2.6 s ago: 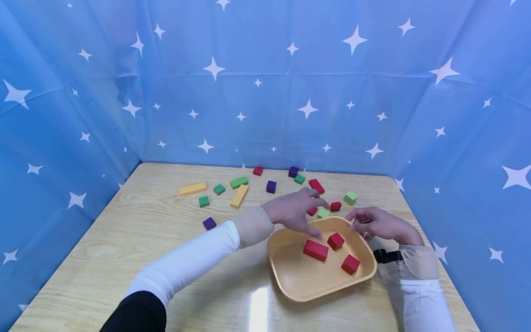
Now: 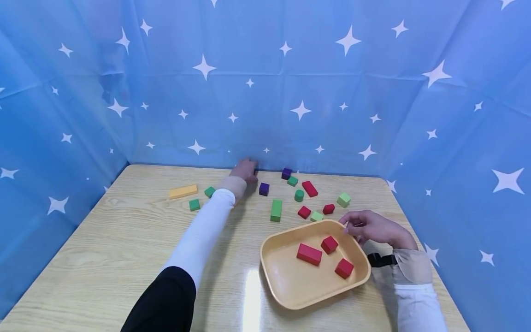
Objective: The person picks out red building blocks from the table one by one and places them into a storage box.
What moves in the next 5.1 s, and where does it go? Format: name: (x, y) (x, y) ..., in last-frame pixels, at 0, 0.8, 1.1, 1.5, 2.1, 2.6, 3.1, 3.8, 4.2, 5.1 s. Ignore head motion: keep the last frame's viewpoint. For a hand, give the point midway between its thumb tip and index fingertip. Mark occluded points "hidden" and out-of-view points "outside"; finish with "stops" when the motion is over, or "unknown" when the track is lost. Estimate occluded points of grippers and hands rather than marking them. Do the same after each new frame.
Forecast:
small red square block: hidden hidden (258, 174) (260, 174) (269, 179) (279, 189) (288, 197) (302, 216) (309, 234) (322, 265)
left hand: (262, 174) (259, 179) (262, 180) (267, 180) (276, 182) (289, 193) (298, 202) (310, 222) (317, 239) (328, 272)

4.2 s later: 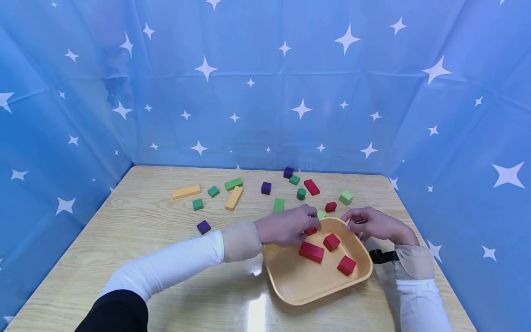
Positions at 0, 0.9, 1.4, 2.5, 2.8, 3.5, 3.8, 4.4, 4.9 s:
small red square block: (310, 231) (323, 261) (327, 272) (325, 281) (321, 277) stops
left hand: (318, 236) (330, 268) (333, 278) (329, 287) (332, 290) (343, 241) (323, 213) (282, 209) (272, 234)

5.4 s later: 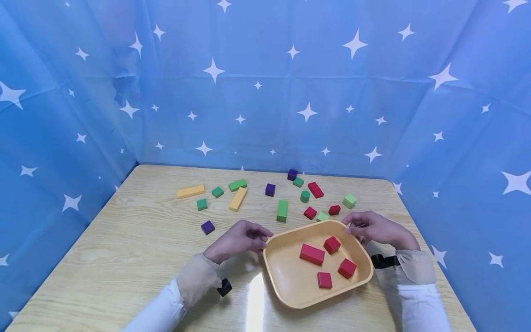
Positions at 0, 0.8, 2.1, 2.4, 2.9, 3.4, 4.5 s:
small red angular block: (334, 210) (334, 210) (334, 210) (335, 210) (335, 208) (336, 198) (294, 238)
right hand: (351, 230) (348, 216) (336, 212) (336, 216) (337, 212) (339, 203) (298, 246)

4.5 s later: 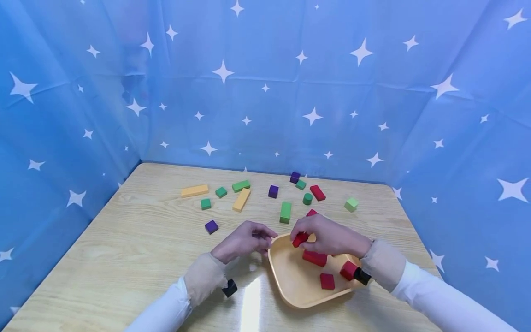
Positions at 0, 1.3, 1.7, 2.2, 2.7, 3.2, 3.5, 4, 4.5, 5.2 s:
small red angular block: (300, 239) (296, 263) stops
right hand: (303, 246) (299, 268) (296, 271) (301, 257) (310, 219) (317, 195) (318, 188) (319, 187) (315, 191) (322, 197)

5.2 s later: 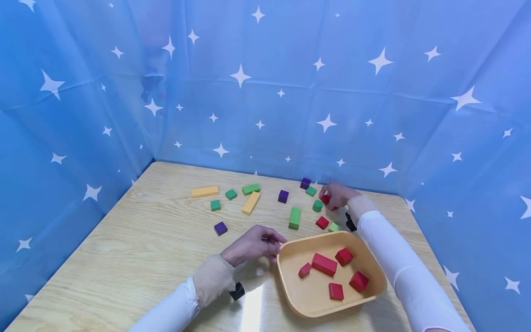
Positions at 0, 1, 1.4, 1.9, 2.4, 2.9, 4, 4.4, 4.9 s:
long flat red block: (327, 200) (329, 194) (325, 199) (316, 215) (314, 238) (310, 266) (311, 288) stops
right hand: (333, 204) (334, 199) (328, 204) (318, 222) (316, 248) (311, 277) (314, 297) (314, 301) (314, 284)

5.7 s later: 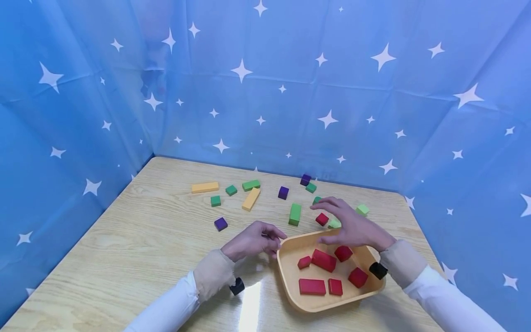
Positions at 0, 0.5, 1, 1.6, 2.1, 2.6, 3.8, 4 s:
small red cube block: (322, 219) (322, 219) (322, 219) (321, 219) (324, 214) (328, 207) (304, 242) (298, 254)
right hand: (321, 225) (324, 217) (323, 221) (325, 225) (327, 220) (331, 214) (309, 251) (303, 263)

